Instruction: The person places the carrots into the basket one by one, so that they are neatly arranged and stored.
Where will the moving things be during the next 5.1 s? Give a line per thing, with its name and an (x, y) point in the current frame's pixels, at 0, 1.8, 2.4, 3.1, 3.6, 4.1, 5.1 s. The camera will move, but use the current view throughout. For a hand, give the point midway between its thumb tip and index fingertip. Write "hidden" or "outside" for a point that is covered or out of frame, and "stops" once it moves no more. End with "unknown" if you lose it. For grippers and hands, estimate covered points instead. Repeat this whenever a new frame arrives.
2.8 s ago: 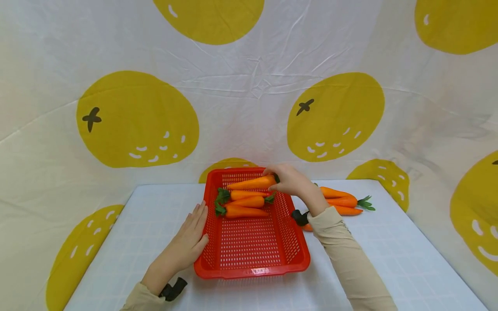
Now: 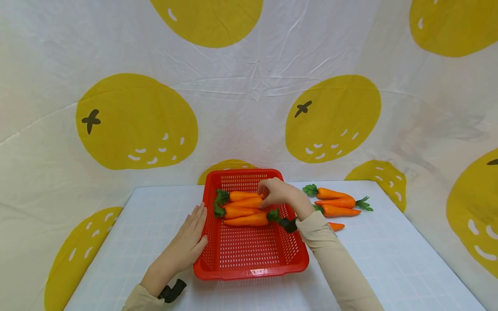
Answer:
orange carrot with green leaves: (334, 226) (334, 226) (319, 222) (319, 223) hidden hidden (305, 177)

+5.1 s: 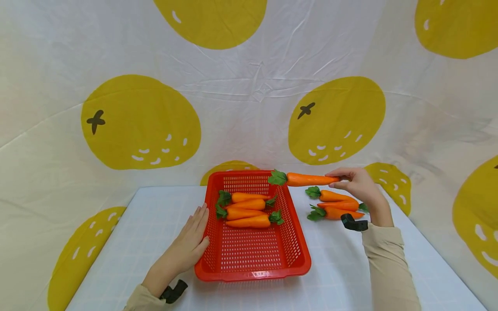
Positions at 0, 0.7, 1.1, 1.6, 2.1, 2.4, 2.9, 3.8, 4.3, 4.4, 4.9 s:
orange carrot with green leaves: (307, 180) (260, 191) (248, 207) (240, 220) (243, 224) (245, 226) (248, 231) (247, 226) (247, 233) stops
right hand: (328, 182) (283, 188) (269, 200) (260, 213) (263, 223) (265, 226) (260, 228) (270, 226) (261, 229) (261, 229) (262, 225)

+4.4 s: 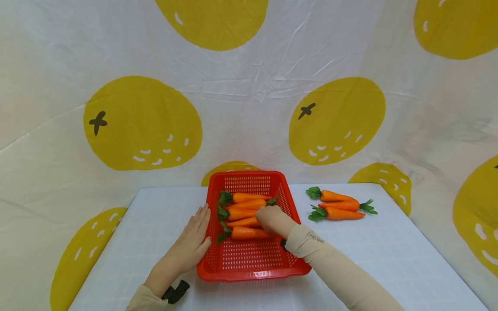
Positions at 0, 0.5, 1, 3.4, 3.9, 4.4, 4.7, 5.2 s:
orange carrot with green leaves: (346, 206) (346, 206) (346, 206) hidden hidden (343, 204) (343, 194) (344, 179)

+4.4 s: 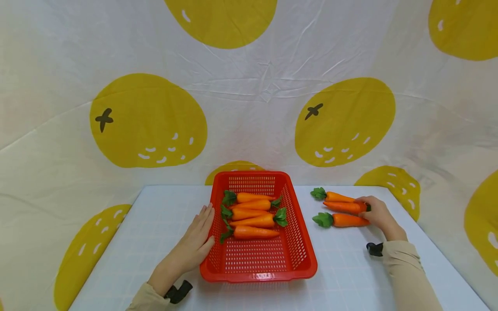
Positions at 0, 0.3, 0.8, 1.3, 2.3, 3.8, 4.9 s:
orange carrot with green leaves: (349, 207) (350, 197) (350, 182) (326, 176) (264, 205) (260, 245) (261, 244)

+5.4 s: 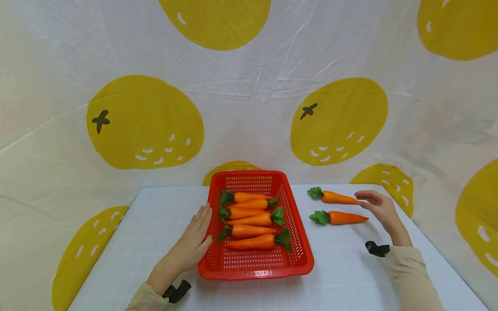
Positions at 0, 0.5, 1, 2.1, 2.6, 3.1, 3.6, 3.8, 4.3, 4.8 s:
orange carrot with green leaves: (343, 218) (343, 218) (343, 218) (345, 210) (339, 197) (325, 185) (294, 194) (279, 204) (253, 228) (245, 248)

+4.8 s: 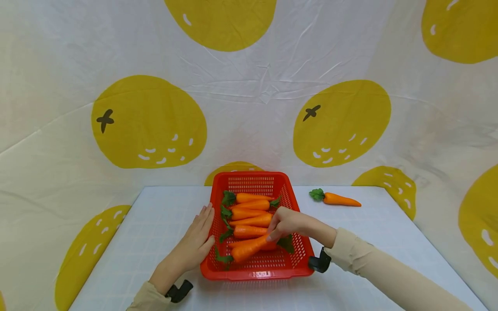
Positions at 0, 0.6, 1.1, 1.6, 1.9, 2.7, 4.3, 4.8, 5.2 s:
orange carrot with green leaves: (247, 249) (250, 257) stops
right hand: (267, 240) (269, 251) (264, 252) (263, 256) (264, 256) (277, 232) unknown

